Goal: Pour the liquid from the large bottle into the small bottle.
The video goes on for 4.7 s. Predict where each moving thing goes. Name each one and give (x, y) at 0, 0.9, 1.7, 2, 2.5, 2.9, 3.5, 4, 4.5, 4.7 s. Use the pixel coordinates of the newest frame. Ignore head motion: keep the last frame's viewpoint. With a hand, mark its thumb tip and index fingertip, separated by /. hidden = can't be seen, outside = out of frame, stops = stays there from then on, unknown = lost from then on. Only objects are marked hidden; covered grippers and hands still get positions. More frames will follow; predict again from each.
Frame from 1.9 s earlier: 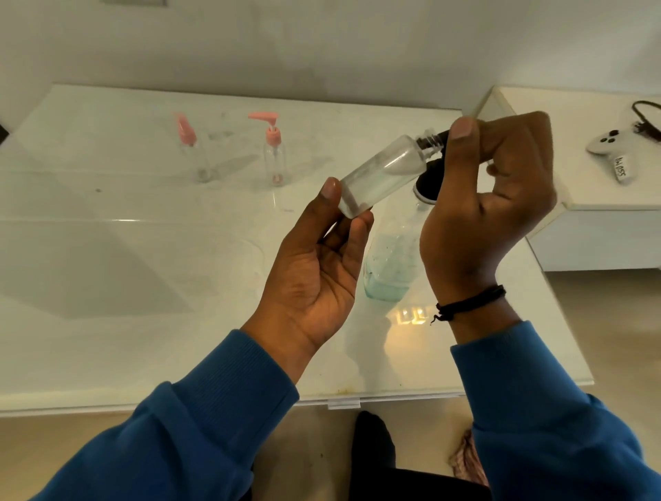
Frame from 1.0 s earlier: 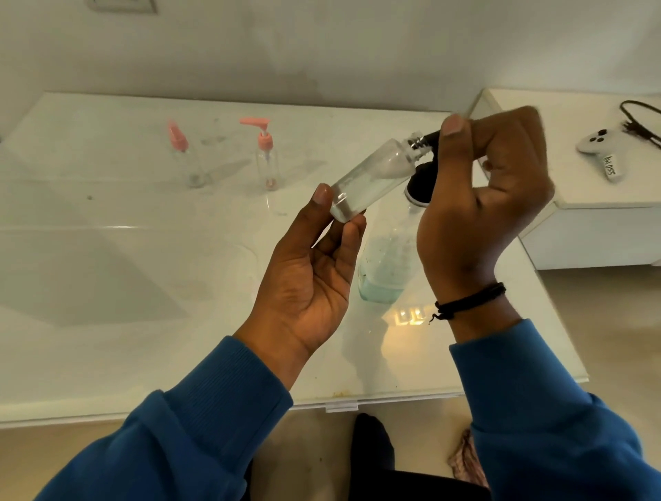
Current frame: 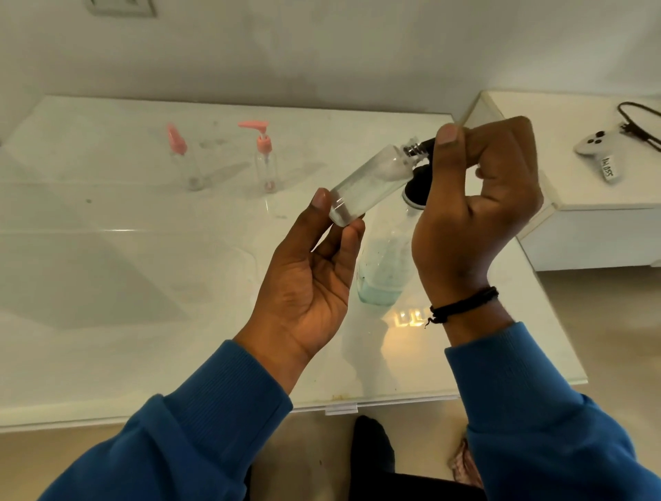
small clear plastic bottle: (374, 183) (368, 188) (368, 189) (370, 189) (369, 187) (370, 186) (354, 180) (311, 173) (292, 156) (273, 152)
left hand: (329, 203)/(350, 198) (329, 216)/(349, 210) (324, 212)/(343, 207) (327, 212)/(345, 208) (325, 210)/(346, 205) (328, 212)/(351, 209) (318, 211)/(346, 212) (292, 205)/(320, 205) (237, 166)/(284, 173) (269, 182)/(241, 126)
right hand: (465, 133)/(444, 173) (459, 127)/(443, 157) (467, 133)/(446, 171) (470, 130)/(448, 170) (463, 136)/(440, 171) (458, 119)/(448, 149) (405, 92)/(413, 122) (309, 113)/(339, 134) (299, 88)/(331, 117) (284, 99)/(317, 125)

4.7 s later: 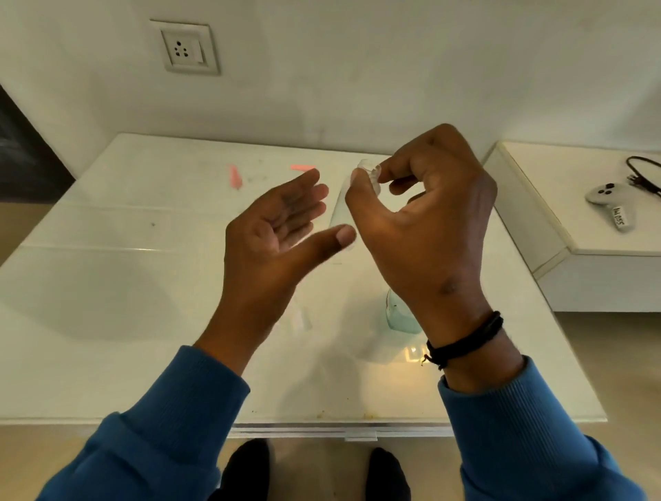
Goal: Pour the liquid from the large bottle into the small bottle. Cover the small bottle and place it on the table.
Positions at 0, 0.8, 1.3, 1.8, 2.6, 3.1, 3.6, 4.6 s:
small clear plastic bottle: (345, 201) (314, 215) (310, 217) (314, 221) (300, 148) hidden hidden hidden
white spray cap with tube: (299, 319) (299, 319) hidden hidden (366, 134) hidden hidden hidden
left hand: (343, 225)/(314, 178) (332, 226)/(305, 191) (327, 229)/(305, 205) (330, 233)/(308, 209) (322, 171)/(297, 126) unknown
right hand: (359, 165)/(380, 184) (361, 209)/(351, 215) (315, 328)/(280, 307) (310, 314)/(292, 296) (343, 179)/(355, 124) unknown

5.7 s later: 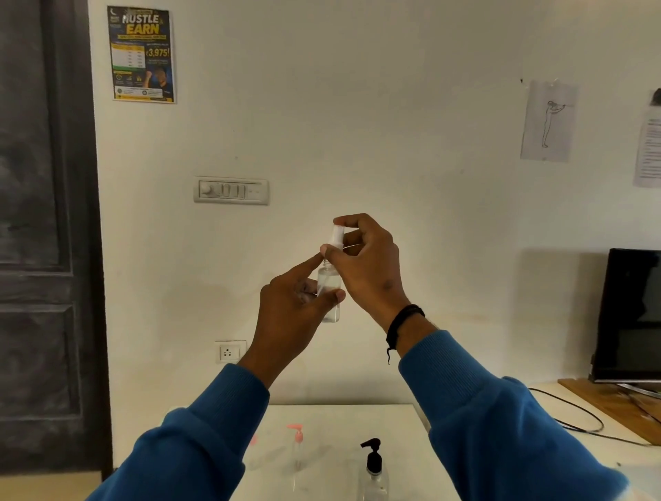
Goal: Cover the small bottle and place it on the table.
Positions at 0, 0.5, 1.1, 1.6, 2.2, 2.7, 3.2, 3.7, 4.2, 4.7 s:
white spray cap with tube: (337, 239) (334, 243) (335, 244) (330, 249) (331, 250) (332, 248) (333, 256) (330, 261) (325, 260) (321, 255)
left hand: (341, 287)/(321, 246) (342, 287)/(323, 252) (340, 285)/(324, 253) (338, 291)/(321, 261) (338, 293)/(321, 261) (340, 290)/(321, 259) (342, 301)/(325, 268) (341, 300)/(323, 269) (336, 295)/(319, 268) (334, 287)/(316, 265)
right hand: (325, 243)/(336, 220) (330, 249)/(332, 225) (322, 246)/(333, 225) (316, 250)/(329, 231) (323, 255)/(329, 238) (325, 253)/(332, 237) (326, 262)/(328, 245) (328, 265)/(328, 249) (323, 267)/(323, 247) (319, 264)/(318, 245)

